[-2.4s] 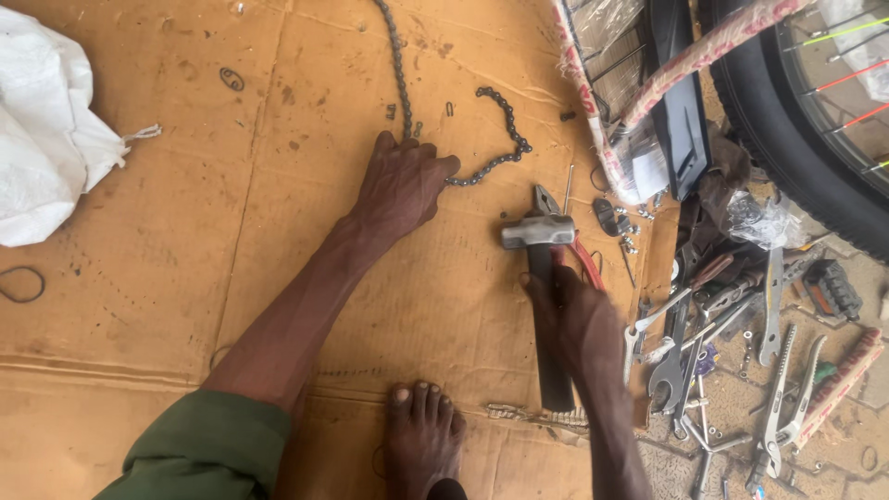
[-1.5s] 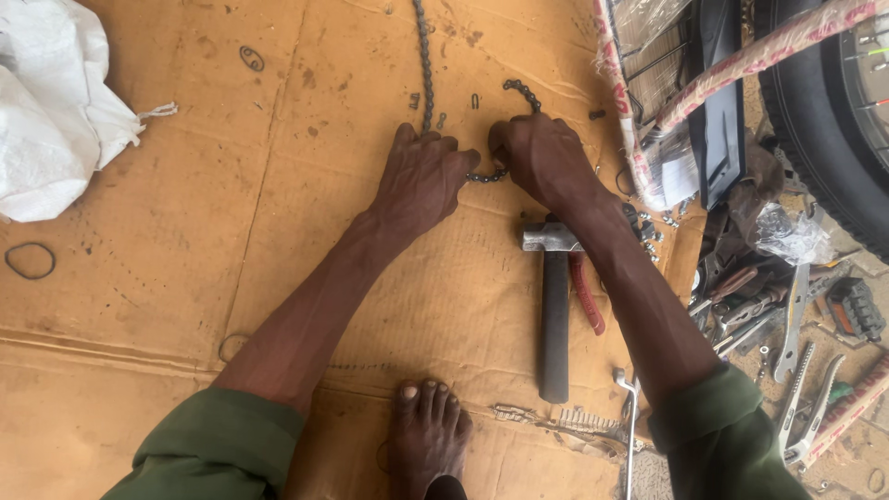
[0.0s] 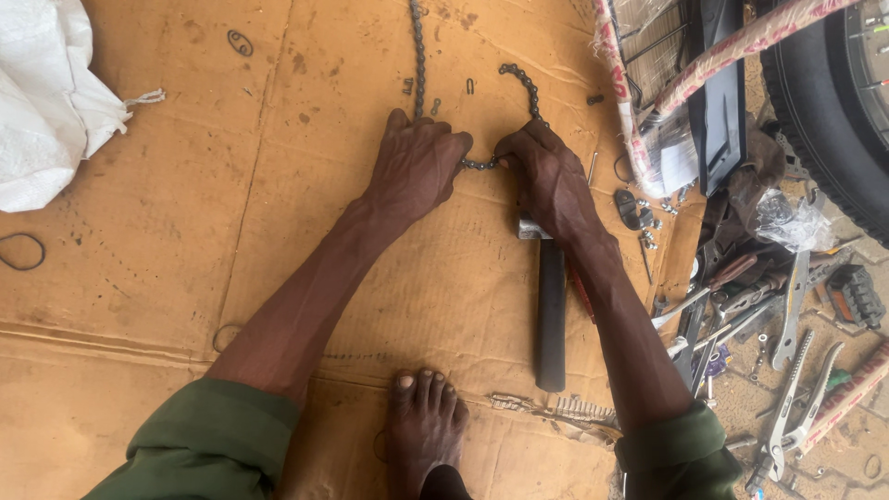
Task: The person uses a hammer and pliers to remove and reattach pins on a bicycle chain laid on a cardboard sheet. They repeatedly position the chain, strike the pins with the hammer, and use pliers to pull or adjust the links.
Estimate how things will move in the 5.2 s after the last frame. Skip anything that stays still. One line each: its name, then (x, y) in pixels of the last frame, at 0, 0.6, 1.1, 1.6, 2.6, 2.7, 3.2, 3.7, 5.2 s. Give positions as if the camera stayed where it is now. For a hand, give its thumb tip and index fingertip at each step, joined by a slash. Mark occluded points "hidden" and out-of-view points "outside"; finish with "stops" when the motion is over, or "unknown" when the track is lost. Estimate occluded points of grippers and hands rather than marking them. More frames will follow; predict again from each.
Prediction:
hammer with black handle: (550, 299) (550, 299) (560, 257) (653, 228) (535, 299) stops
bicycle chain: (420, 114) (420, 115) (419, 111) (419, 113) (424, 119) (421, 118) (430, 92) (433, 118) (457, 122)
left hand: (453, 157)/(449, 163) (455, 159)/(450, 163) (459, 160)/(454, 161) (454, 160)/(453, 162) (481, 172)/(479, 166) (463, 177)/(471, 170) (496, 167)/(490, 165) (510, 199)/(488, 204) (511, 204)/(517, 204)
right hand: (503, 157)/(500, 150) (544, 161)/(549, 150) (559, 249)/(556, 225) (663, 206)/(672, 154) (530, 172)/(524, 119) (522, 172)/(514, 129) (553, 185)/(544, 173) (542, 215)/(530, 232) (576, 216)/(564, 240)

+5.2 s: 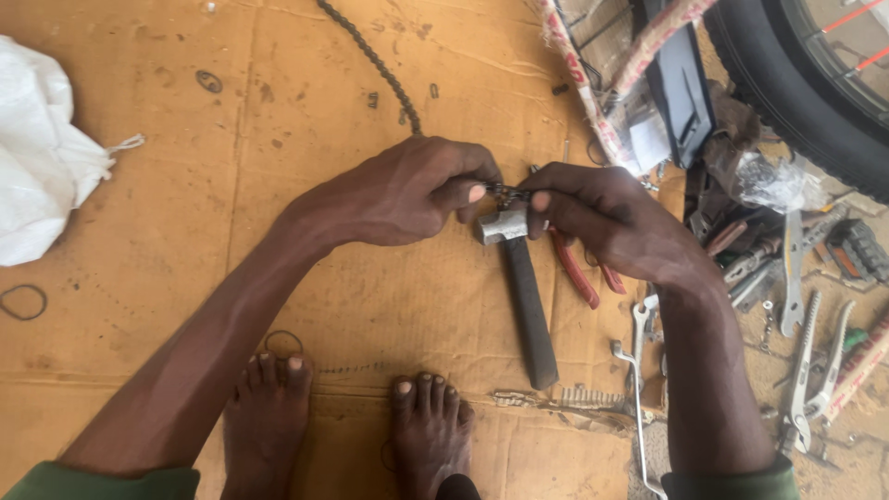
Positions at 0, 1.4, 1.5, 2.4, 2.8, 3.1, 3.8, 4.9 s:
bicycle chain: (413, 122) (417, 119) (417, 120) (419, 91) (426, 81) (412, 75) (389, 61) (390, 75)
left hand: (477, 194)/(485, 195) (489, 199)/(486, 207) (481, 204)/(486, 205) (504, 165)/(503, 169) (514, 153)/(516, 156) (510, 171)/(511, 164) (507, 172)/(510, 165) (484, 179)/(489, 174)
right hand: (540, 198)/(534, 224) (535, 206)/(529, 228) (538, 207)/(535, 236) (539, 175)/(519, 194) (544, 169)/(523, 192) (528, 180)/(516, 196) (525, 186)/(512, 187) (513, 177)/(508, 184)

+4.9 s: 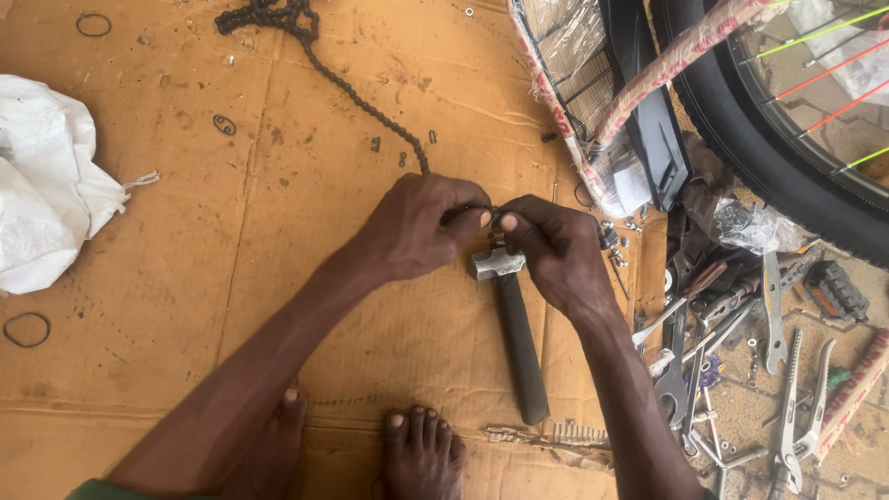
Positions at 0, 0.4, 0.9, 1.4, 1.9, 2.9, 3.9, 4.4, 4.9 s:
bicycle chain: (392, 126) (386, 133) (369, 111) (346, 135) (309, 148) (299, 157) (269, 169) (262, 176) (254, 177)
left hand: (476, 221)/(481, 216) (479, 230)/(484, 226) (478, 212)/(473, 217) (476, 217)/(473, 218) (459, 224)/(453, 229) (470, 235)/(462, 240) (459, 241)/(456, 253) (466, 218)/(459, 231) (465, 195)/(466, 204)
right hand: (503, 220)/(499, 226) (498, 226)/(496, 236) (503, 212)/(496, 217) (495, 219)/(492, 217) (487, 236)/(484, 244) (491, 236)/(490, 244) (479, 237)/(472, 249) (489, 217)/(496, 241) (485, 195)/(475, 210)

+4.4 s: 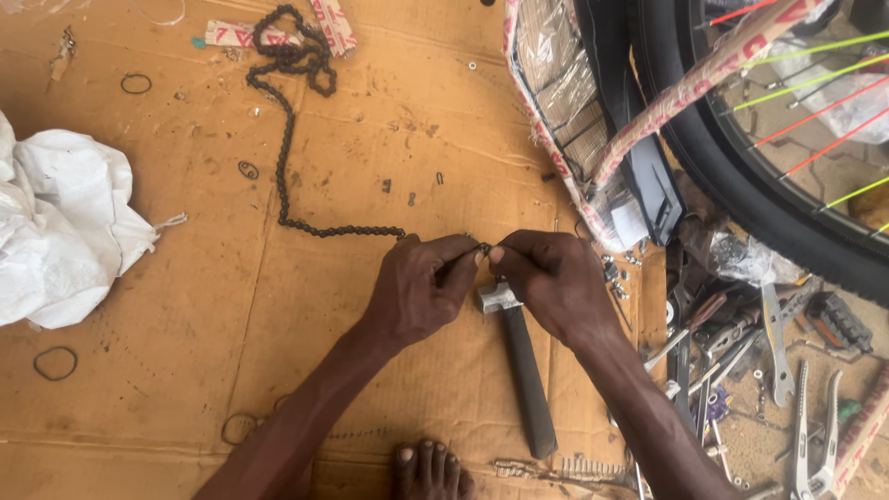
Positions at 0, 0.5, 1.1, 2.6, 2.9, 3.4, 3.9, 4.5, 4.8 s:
bicycle chain: (285, 219) (279, 221) (273, 221) (287, 222) (289, 223) (289, 233) (271, 234) (289, 238) (285, 237)
left hand: (473, 256)/(465, 268) (471, 235)/(472, 243) (461, 251)/(462, 257) (477, 254)/(481, 257) (480, 242)/(485, 245) (481, 258)/(490, 255) (475, 279)/(463, 280) (461, 311)/(446, 309) (458, 308)/(435, 310)
right hand: (494, 255)/(501, 277) (490, 235)/(480, 248) (487, 265)/(475, 266) (499, 248)/(486, 248) (510, 240)/(499, 246) (517, 275)/(508, 255) (502, 282)/(497, 281) (498, 309)/(481, 311) (489, 311)/(477, 309)

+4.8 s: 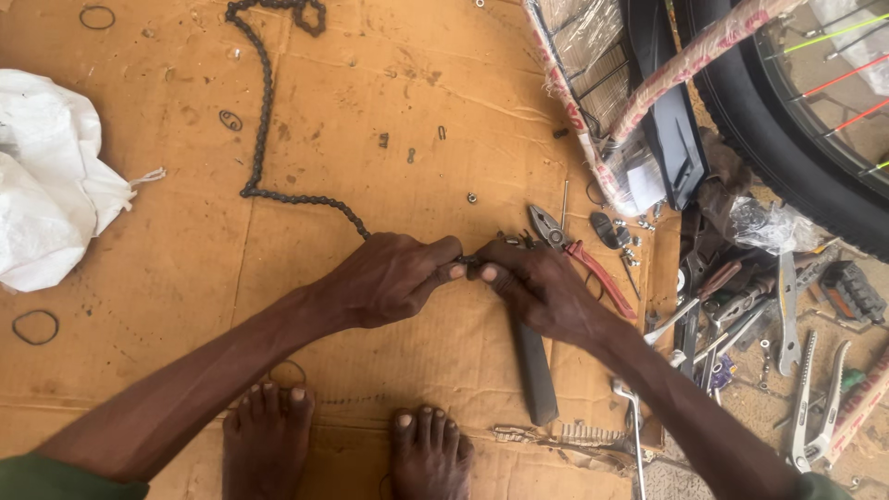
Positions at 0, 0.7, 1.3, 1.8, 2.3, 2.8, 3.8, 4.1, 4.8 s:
left hand: (460, 274)/(435, 275) (440, 291)/(430, 288) (417, 288)/(422, 281) (434, 282)/(415, 282) (434, 296)/(422, 287) (416, 277)/(428, 246) (450, 252)/(451, 245) (451, 252)/(448, 246) (452, 216)/(452, 207)
right hand: (492, 277)/(480, 275) (484, 300)/(478, 296) (471, 298)/(470, 287) (464, 283)/(464, 276) (475, 287)/(485, 282) (481, 280)/(492, 279) (519, 245)/(510, 290) (519, 244)/(509, 288) (498, 224)/(484, 196)

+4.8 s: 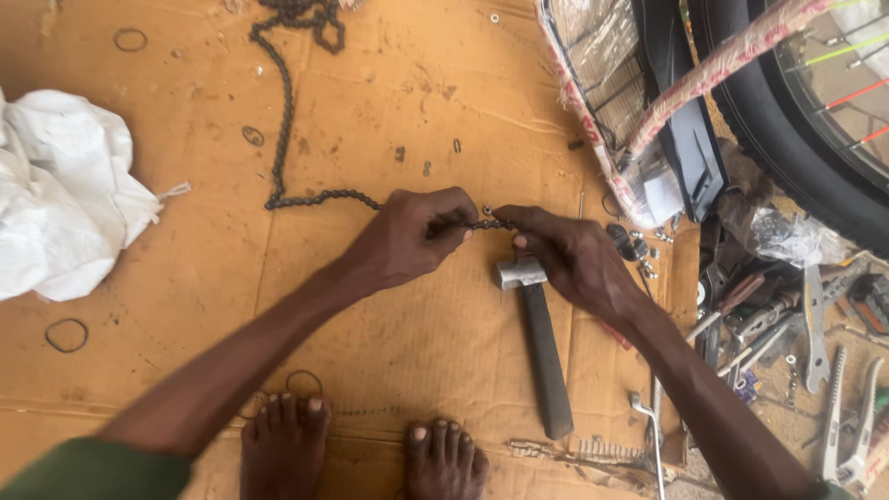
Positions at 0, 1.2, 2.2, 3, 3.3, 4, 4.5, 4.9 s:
bicycle chain: (281, 201) (279, 202) (280, 208) (289, 208) (290, 209) (284, 197) (304, 198) (312, 212)
left hand: (468, 232)/(469, 223) (486, 216)/(481, 215) (455, 204)/(453, 206) (486, 220)/(481, 216) (489, 219)/(480, 219) (451, 280)/(436, 275) (476, 261)/(463, 261) (495, 215)/(493, 216)
right hand: (515, 240)/(500, 211) (530, 215)/(529, 238) (475, 277)/(476, 280) (478, 307)/(483, 282) (491, 247)/(492, 224) (485, 300)/(496, 304) (511, 263)/(506, 264) (533, 223)/(511, 254)

